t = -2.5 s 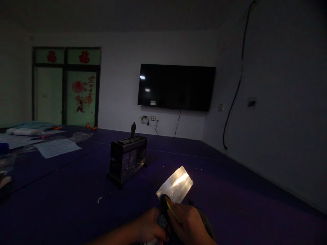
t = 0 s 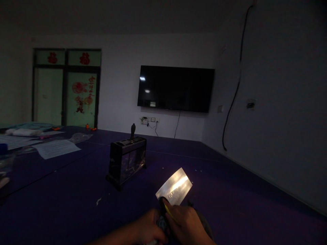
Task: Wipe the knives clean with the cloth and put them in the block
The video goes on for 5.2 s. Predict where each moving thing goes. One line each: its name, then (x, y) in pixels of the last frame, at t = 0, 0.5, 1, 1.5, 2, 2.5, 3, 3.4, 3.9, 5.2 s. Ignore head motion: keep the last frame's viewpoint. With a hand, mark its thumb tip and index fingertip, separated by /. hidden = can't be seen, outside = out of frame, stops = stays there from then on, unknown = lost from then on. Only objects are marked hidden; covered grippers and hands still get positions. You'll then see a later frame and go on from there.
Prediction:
right hand: (168, 216)/(161, 202) (168, 216)/(161, 202) (168, 216)/(162, 201) (168, 215)/(161, 201) (168, 216)/(162, 201) (169, 215)/(162, 201) (169, 212)/(163, 199) (170, 211)/(164, 198) (168, 215)/(162, 201) (171, 209)/(165, 197)

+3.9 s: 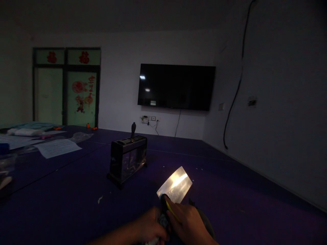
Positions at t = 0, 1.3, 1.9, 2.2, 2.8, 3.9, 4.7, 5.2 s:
right hand: (169, 213)/(163, 199) (172, 208)/(166, 195) stops

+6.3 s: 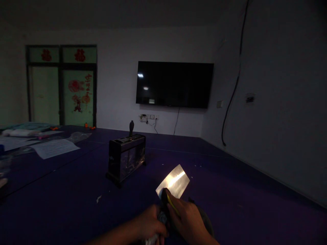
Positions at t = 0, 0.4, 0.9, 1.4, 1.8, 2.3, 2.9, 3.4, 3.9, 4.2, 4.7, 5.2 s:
right hand: (170, 206)/(164, 193) (169, 206)/(164, 194) (170, 206)/(164, 194) (170, 206)/(164, 192) (169, 207)/(163, 194) (170, 206)/(164, 194) (168, 208)/(163, 194) (169, 208)/(162, 195) (169, 206)/(164, 193) (168, 208)/(162, 196) (172, 200)/(168, 187) (168, 206)/(164, 190)

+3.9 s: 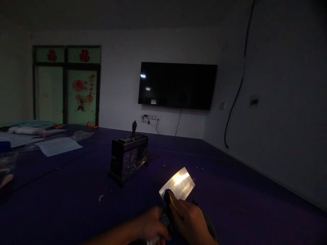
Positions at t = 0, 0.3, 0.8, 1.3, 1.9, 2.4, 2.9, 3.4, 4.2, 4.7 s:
right hand: (173, 207)/(167, 194) (172, 209)/(165, 197) (176, 201)/(172, 188) (172, 207)/(168, 191) (180, 207)/(166, 198) (178, 204)/(168, 188) (177, 210)/(163, 193) (171, 209)/(161, 198) (177, 208)/(164, 193) (177, 209)/(162, 196)

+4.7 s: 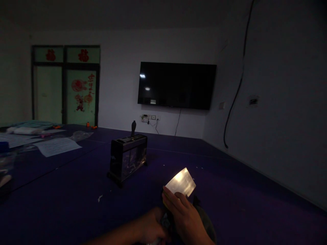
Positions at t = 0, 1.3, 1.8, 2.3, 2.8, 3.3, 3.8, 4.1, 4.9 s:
right hand: (176, 209)/(161, 197) (180, 206)/(165, 191) (178, 208)/(164, 194) (179, 205)/(166, 191) (181, 205)/(167, 189) (179, 207)/(165, 193) (180, 205)/(167, 190) stops

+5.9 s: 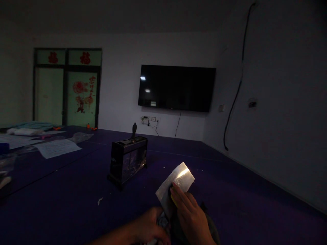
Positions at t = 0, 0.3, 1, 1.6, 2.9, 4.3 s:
steel cleaver: (173, 193) (172, 191) (176, 197) (178, 199) stops
left hand: outside/(171, 228) outside/(173, 226) outside/(172, 232) outside/(173, 236) stops

